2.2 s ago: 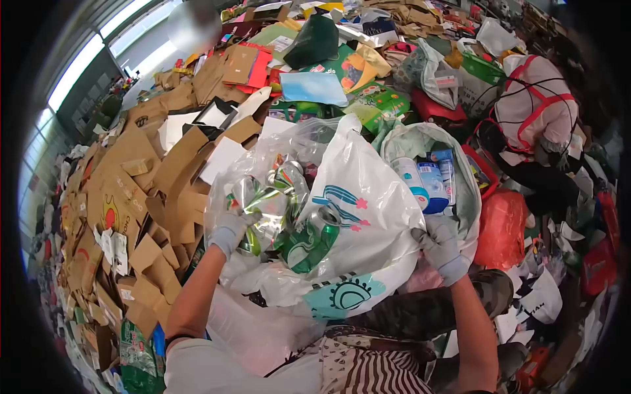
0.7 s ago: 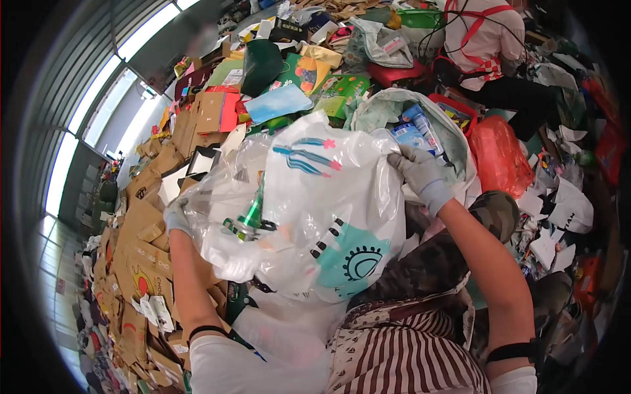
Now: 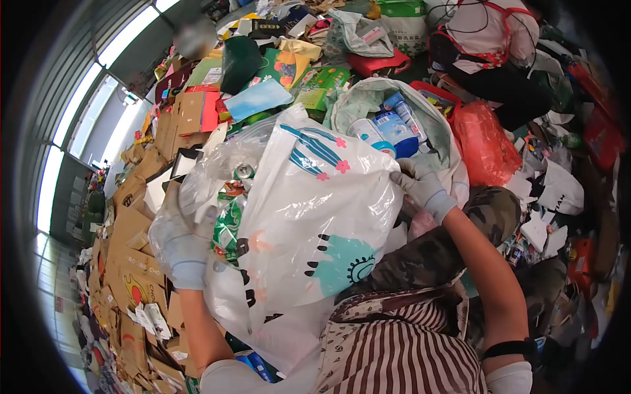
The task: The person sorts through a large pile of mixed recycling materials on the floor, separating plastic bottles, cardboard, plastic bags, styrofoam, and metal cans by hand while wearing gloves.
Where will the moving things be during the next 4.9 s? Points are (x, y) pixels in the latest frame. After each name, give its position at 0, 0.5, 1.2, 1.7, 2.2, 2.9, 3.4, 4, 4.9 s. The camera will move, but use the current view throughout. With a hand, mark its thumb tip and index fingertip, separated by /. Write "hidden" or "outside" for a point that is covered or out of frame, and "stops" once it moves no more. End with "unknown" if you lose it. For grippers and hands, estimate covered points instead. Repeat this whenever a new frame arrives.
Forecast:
white plastic bag with teal llama print: (301, 222) (328, 221) (282, 196) stops
crushed silver and green can: hidden hidden hidden hidden hidden (555, 164) (555, 164) (547, 192) (525, 192)
blue box-shaped pencil sharpener: hidden hidden hidden hidden hidden (541, 209) (541, 209) (544, 197) (548, 179)
white tote bag with black handles: (562, 189) (562, 189) (562, 189) (562, 189) (562, 189) (569, 201) (556, 246) stops
crumpled clear plastic bag: hidden hidden hidden (572, 159) (572, 159) (571, 170) (570, 194) (552, 215) (552, 215)
left hand: (212, 213)/(173, 182) (155, 112)/(146, 85) (208, 78)/(225, 64) (333, 18)/(295, 36) (538, 168)/(537, 152) (524, 204)/(522, 203) (522, 196)/(521, 197) (529, 180)/(525, 179) (527, 196)/(525, 184)
right hand: (392, 176)/(389, 166) (561, 196)/(558, 185) (538, 217)/(538, 208) (547, 252)/(549, 242) (547, 248)/(553, 239) (562, 207)/(562, 208) (553, 187)/(552, 191) (544, 199)/(545, 193) (557, 174)/(544, 174)

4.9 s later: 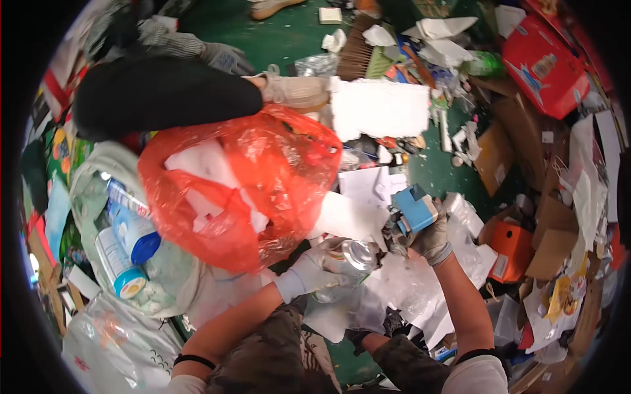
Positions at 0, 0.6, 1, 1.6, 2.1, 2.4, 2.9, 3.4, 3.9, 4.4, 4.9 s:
crushed silver and green can: (345, 264) (288, 316) outside hidden hidden hidden hidden hidden hidden hidden hidden
blue box-shaped pencil sharpener: (414, 209) (299, 389) outside hidden hidden hidden outside hidden hidden outside hidden
pink and white woven sack: (227, 295) (227, 295) (227, 295) (227, 295) (227, 295) (227, 295) (231, 312) (207, 381) outside outside outside
left hand: (345, 282)/(347, 241) (277, 337)/(287, 297) outside/(213, 389) unknown
right hand: (440, 199)/(404, 197) (291, 274)/(284, 287) outside outside outside outside outside outside outside outside outside

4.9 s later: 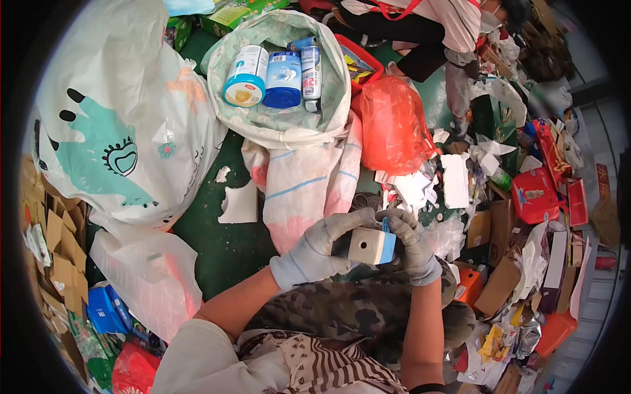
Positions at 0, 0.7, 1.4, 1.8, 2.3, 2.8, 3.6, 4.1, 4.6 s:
blue box-shaped pencil sharpener: (373, 245) (345, 245) (330, 226) (339, 176) (383, 155) (383, 155) hidden hidden hidden
pink and white woven sack: (301, 187) (301, 187) (301, 187) (308, 195) (295, 193) (264, 218) stops
red plastic bag: (394, 125) (394, 125) (394, 125) (394, 125) (394, 125) (401, 136) (339, 143) (364, 141) (408, 99)
left hand: (358, 264)/(369, 214) (371, 251)/(371, 205) (338, 214)/(333, 208) (286, 178)/(284, 171) (272, 201)/(277, 182) (228, 199)/(195, 170) (295, 121)/(287, 115) (354, 167)/(367, 157) (421, 91)/(414, 86)
right hand: (392, 217)/(381, 214) (368, 245)/(370, 227) (354, 247)/(363, 213) (340, 190)/(359, 180) (348, 184)/(356, 172) (410, 153)/(411, 150) (420, 151)/(432, 144) (400, 218)/(408, 199) (445, 187)/(461, 184)

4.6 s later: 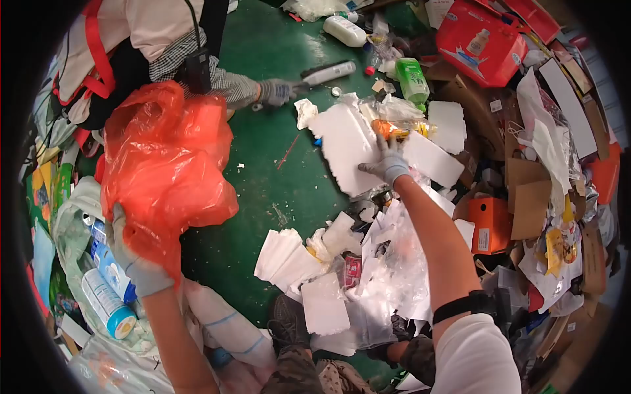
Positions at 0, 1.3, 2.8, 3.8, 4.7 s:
red plastic bag: (168, 172) (241, 204) stops
crumpled clear plastic bag: (394, 261) (394, 261) (394, 261) (394, 261) (460, 246)
plastic bottle with orange and yellow label: (399, 130) (425, 182) hidden hidden hidden
large white styrofoam slab: (347, 146) (331, 204) stops
left hand: (122, 202)/(125, 187) (340, 257)/(319, 233) unknown
right hand: (360, 169)/(378, 136) (418, 174)/(444, 171) unknown

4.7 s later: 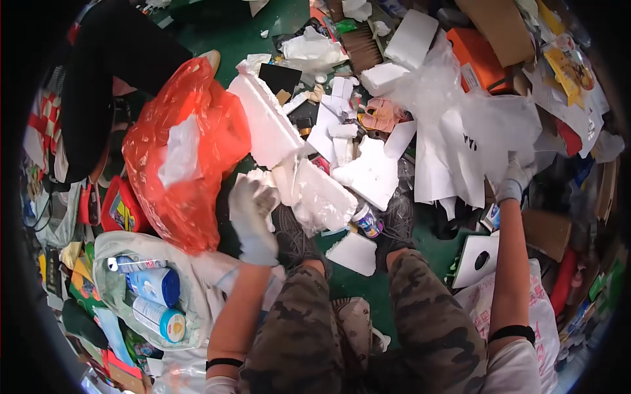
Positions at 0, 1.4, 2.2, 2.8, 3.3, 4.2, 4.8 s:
white tote bag with black handles: (463, 153) (450, 149) (450, 149) (459, 123) (419, 118) (249, 104) (256, 102)
crumpled clear plastic bag: (444, 94) (465, 95) (465, 95) (478, 70) (479, 31) (435, 47) (435, 47)
small red can: (321, 164) (322, 172) (151, 304) (160, 283) (168, 266) stops
pink plastic toy part: (383, 115) (383, 115) (383, 115) (383, 115) (379, 110) (372, 101) (377, 152)
left hand: (245, 181)/(245, 178) (332, 188)/(311, 162) (159, 323)/(157, 323) (384, 177)/(374, 130) (382, 157)/(368, 143) (175, 142)/(195, 131) (350, 153)/(319, 124)
right hand: (511, 149)/(532, 153) (388, 192)/(389, 173) (390, 194)/(394, 168) (478, 153)/(481, 144) (464, 169)/(432, 132) (385, 122)/(373, 101) (393, 153)/(383, 138)

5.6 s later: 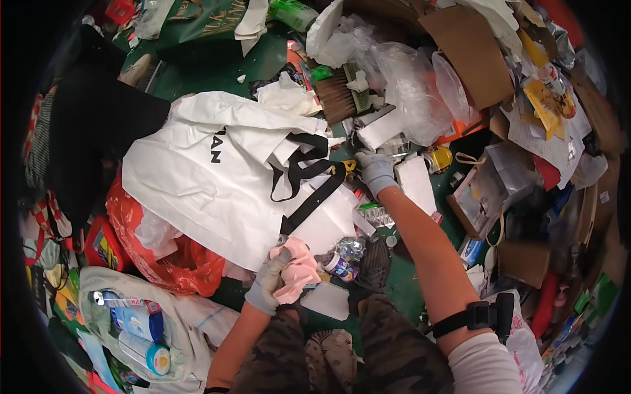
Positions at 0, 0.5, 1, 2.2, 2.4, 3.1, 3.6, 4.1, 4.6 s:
white tote bag with black handles: (222, 172) (222, 172) (222, 172) (222, 172) (222, 172) (222, 172) (234, 134) hidden hidden
pink plastic toy part: (295, 269) (291, 267) (304, 279) hidden hidden (146, 356) (140, 323) stops
small crushed silver can: (392, 174) (392, 174) (392, 165) (299, 251) (295, 265) (135, 347) (139, 314) stops
left hand: (286, 250)/(293, 245) (273, 253)/(295, 248) (303, 266)/(309, 257) (306, 260)/(305, 239) (313, 278)/(307, 247) (130, 356)/(124, 357) (188, 352)/(169, 340) outside/(183, 352) outside
right hand: (361, 167)/(356, 158) (323, 271)/(311, 260) (390, 172)/(386, 133) (301, 286)/(307, 224) (295, 306)/(300, 247) (313, 274)/(306, 247) (284, 151)/(296, 149) unknown

